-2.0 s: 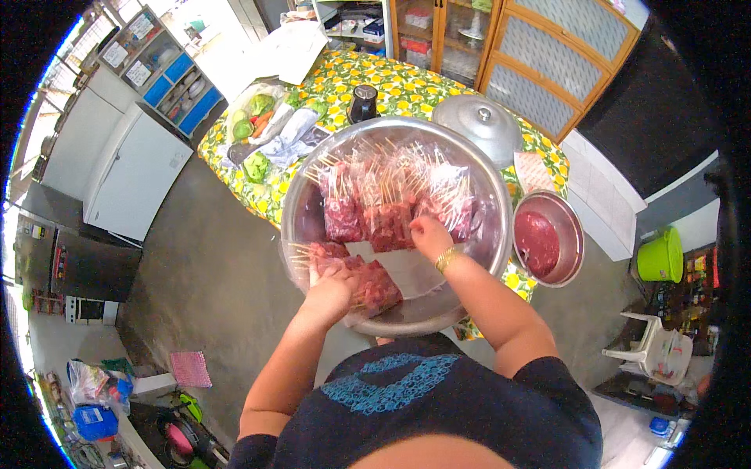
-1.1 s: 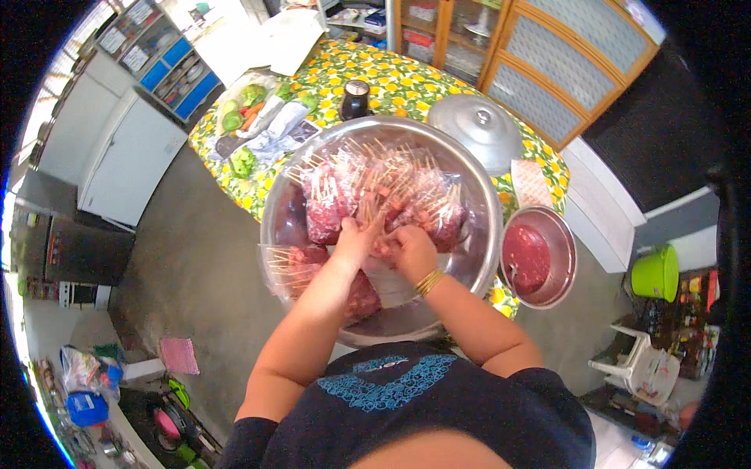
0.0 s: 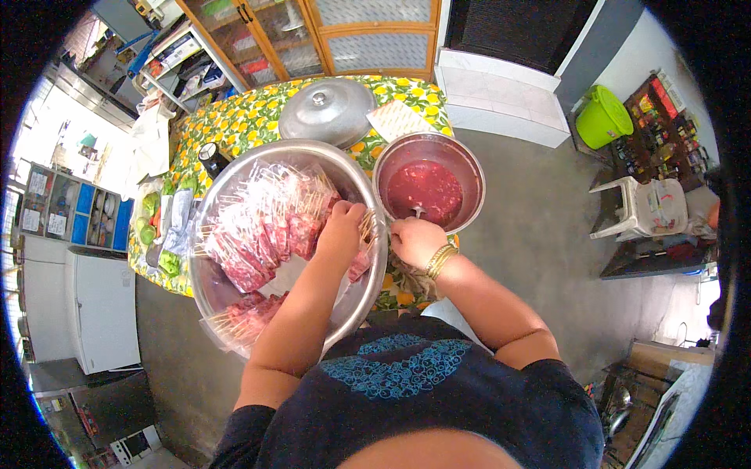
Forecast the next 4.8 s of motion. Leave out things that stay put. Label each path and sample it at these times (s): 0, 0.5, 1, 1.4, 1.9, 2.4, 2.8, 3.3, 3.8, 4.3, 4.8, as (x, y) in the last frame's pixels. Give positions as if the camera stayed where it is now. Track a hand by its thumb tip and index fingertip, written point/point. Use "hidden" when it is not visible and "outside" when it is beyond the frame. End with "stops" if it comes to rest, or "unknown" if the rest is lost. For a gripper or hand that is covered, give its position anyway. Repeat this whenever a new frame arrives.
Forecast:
small metal ladle: (418, 211) (417, 211) (438, 189) (420, 175) (415, 183) (425, 187) (423, 187) (375, 216) (370, 232) (422, 177) (413, 189)
left hand: (355, 221)/(360, 211) (366, 229)/(372, 217) (345, 232)/(350, 218) (362, 232)/(364, 216) (361, 236)/(350, 216) (364, 242)/(362, 217) (355, 227)/(362, 214) (355, 228)/(362, 212) (360, 238)/(365, 220) (360, 228)/(363, 213) (356, 232)/(358, 212)
right hand: (397, 236)/(397, 234) (418, 240)/(415, 231) (447, 175)/(448, 174) (453, 165)/(451, 168) (453, 175)/(449, 175) (472, 176)/(465, 179) (474, 172)/(468, 175) (409, 187)/(403, 187) (391, 234)/(387, 226) (457, 166)/(451, 169) (446, 176)/(442, 177)

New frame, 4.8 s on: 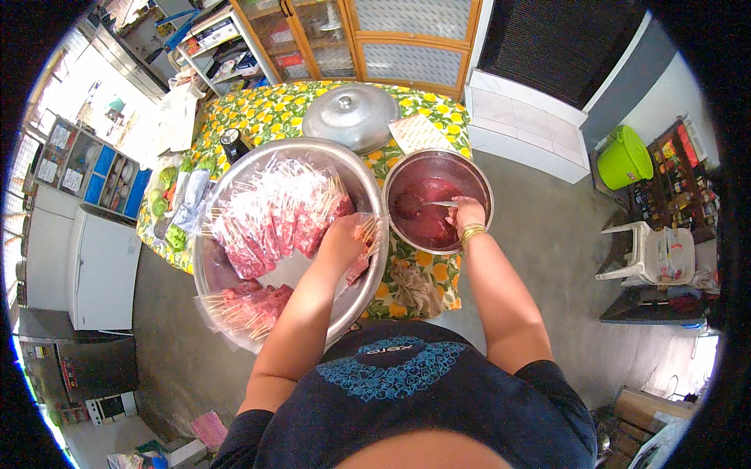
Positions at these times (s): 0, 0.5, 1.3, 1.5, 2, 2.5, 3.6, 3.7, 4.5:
small metal ladle: (424, 204) (431, 204) (369, 240) (368, 239) (395, 218) (428, 230) hidden hidden (420, 234)
clear bag of meat skewers: (363, 247) (361, 247) (363, 252) (362, 249) (364, 251) (365, 247) (355, 243) (350, 247) (288, 294)
left hand: (360, 238)/(365, 219) (357, 232)/(358, 215) (363, 244)/(370, 228) (364, 244)/(374, 222) (361, 235)/(367, 223) (364, 232)/(371, 219) (337, 261)/(342, 254) (331, 263)/(336, 257) (248, 288)/(254, 279)
right hand: (458, 196)/(454, 197) (475, 198)/(470, 198) (386, 240)/(385, 233) (387, 245)/(383, 239) (449, 202)/(440, 204) (431, 250)/(427, 237) (371, 209)/(370, 211) (367, 210)/(366, 211) (296, 316)/(295, 311)

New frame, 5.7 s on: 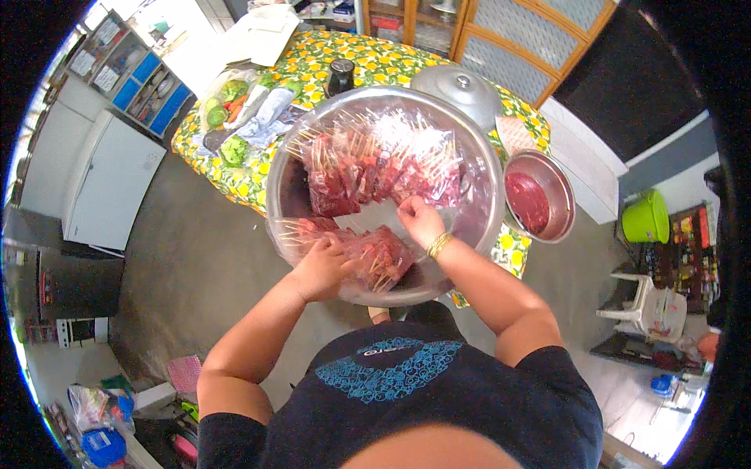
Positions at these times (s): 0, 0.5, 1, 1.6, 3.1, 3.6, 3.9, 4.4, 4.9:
small metal ladle: (522, 220) (522, 220) (522, 220) (522, 220) (522, 215) (535, 209) (522, 196) (507, 197) (522, 199)
clear bag of meat skewers: (330, 181) (331, 180) (344, 171) (448, 211) (479, 226) (476, 228) (473, 226) (493, 206) (488, 206)
left hand: (341, 279)/(358, 262) (337, 278)/(341, 259) (324, 199)/(302, 177) (432, 214)/(428, 202) (465, 217)/(463, 202) (471, 217)/(474, 210) (463, 215)/(470, 206) (491, 207)/(489, 197) (479, 199)/(486, 187)
right hand: (399, 212)/(403, 209) (340, 145)/(337, 132) (359, 178)/(358, 178) (470, 202)/(468, 201) (530, 240)/(521, 219) (550, 200)/(546, 202) (551, 193)/(544, 196) (539, 195)/(532, 198) (558, 202)/(552, 204)

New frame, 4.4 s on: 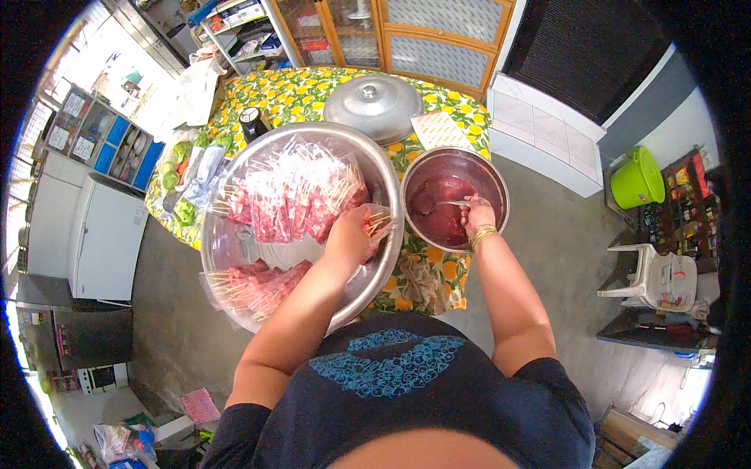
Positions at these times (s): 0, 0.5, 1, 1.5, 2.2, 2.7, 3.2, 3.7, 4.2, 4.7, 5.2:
small metal ladle: (438, 203) (444, 204) (393, 214) (398, 212) (444, 202) (447, 201) (397, 209) (385, 216) (443, 214) (412, 222) (431, 229)
clear bag of meat skewers: (373, 231) (377, 230) (374, 238) (372, 237) (375, 228) (376, 229) (374, 236) (372, 235) (374, 228) (364, 233) (348, 241)
left hand: (380, 230)/(378, 219) (371, 223)/(380, 207) (375, 220)/(382, 195) (377, 221)/(380, 199) (380, 228)/(378, 200) (373, 217)/(377, 208) (380, 223)/(378, 198) (377, 219)/(377, 201) (375, 226)/(373, 200) (359, 232)/(357, 222) (339, 220)/(330, 207)
right hand: (474, 192)/(466, 197) (489, 198)/(481, 202) (419, 212)/(419, 205) (438, 207)/(435, 206) (473, 199)/(468, 200) (484, 204)/(480, 204) (432, 212)/(430, 207) (409, 227)/(407, 219) (456, 222)/(456, 218) (416, 245)/(423, 231) (364, 257)/(363, 249)

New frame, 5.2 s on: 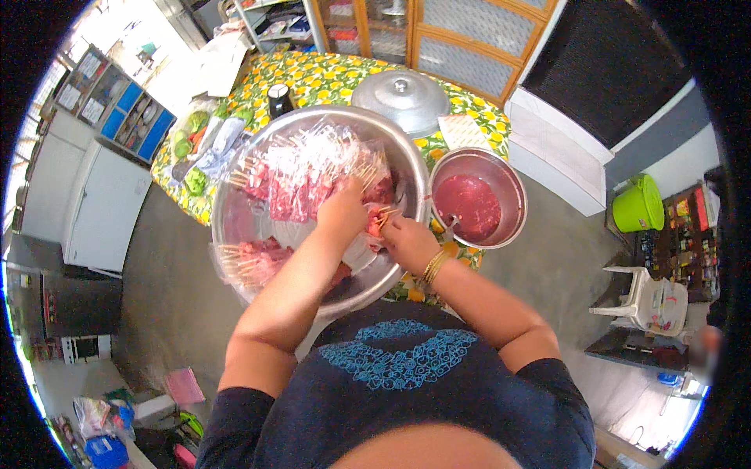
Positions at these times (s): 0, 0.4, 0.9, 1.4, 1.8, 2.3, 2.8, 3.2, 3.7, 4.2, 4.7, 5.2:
small metal ladle: (452, 225) (452, 225) (452, 225) (452, 225) (452, 225) (452, 225) (452, 225) (452, 225) (452, 225) (452, 225) (453, 219) (470, 202)
clear bag of meat skewers: (377, 224) (328, 246) (304, 273) (309, 275) (327, 262) stops
clear bag of meat skewers: hidden (369, 184) (369, 184) (369, 184) (367, 185) (374, 186) (354, 192) (383, 223) (404, 234) (400, 232) (401, 231) (397, 219)
left hand: (366, 203)/(357, 189) (312, 230)/(312, 226) (290, 274)/(290, 273) (293, 277)/(294, 271) (288, 282)/(288, 274) (283, 272)/(280, 267) (311, 221)/(303, 198) (370, 224)/(371, 214) (397, 237)/(392, 233) (388, 233)/(384, 222) (396, 230)/(397, 217) (382, 192)/(376, 190)
right hand: (387, 243)/(387, 235) (358, 282)/(357, 277) (328, 298)/(326, 293) (329, 262)/(332, 245) (380, 171)/(395, 159) (382, 176)/(389, 175) (370, 191)/(370, 189) (399, 205)/(393, 200) (416, 219)/(414, 215) (424, 244)/(412, 238) (452, 241)/(450, 229) (473, 200)/(473, 197)

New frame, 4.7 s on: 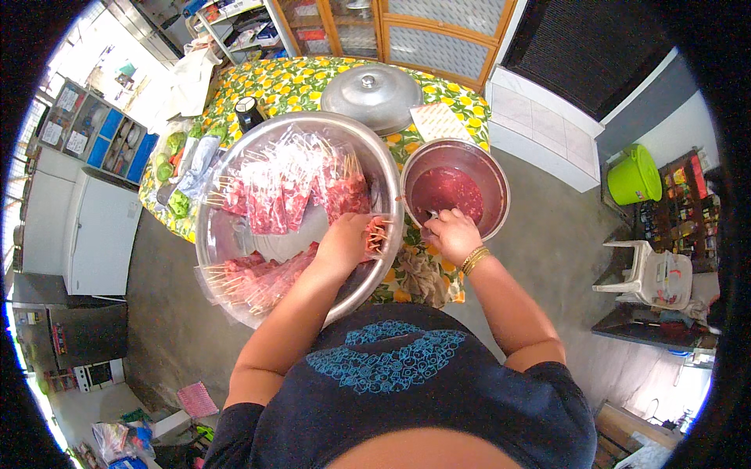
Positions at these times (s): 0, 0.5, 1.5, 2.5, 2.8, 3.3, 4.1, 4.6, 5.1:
small metal ladle: (432, 216) (449, 196) (455, 191) (443, 195) (445, 202) (386, 221) (458, 188) (438, 192) (442, 195)
left hand: (370, 235)/(371, 222) (351, 199)/(346, 197) (349, 201)/(343, 200) (367, 219)/(374, 207) (368, 210)/(372, 195) (365, 213)/(377, 203) (368, 207)/(372, 193) (363, 215)/(373, 202) (368, 211)/(373, 195)
right hand: (432, 239)/(429, 227) (450, 195)/(451, 191) (471, 174)/(471, 177) (490, 192)/(481, 195) (495, 203)/(488, 204) (415, 221)/(415, 218) (493, 191)/(485, 193) (476, 193)/(470, 194) (487, 202)/(480, 202)

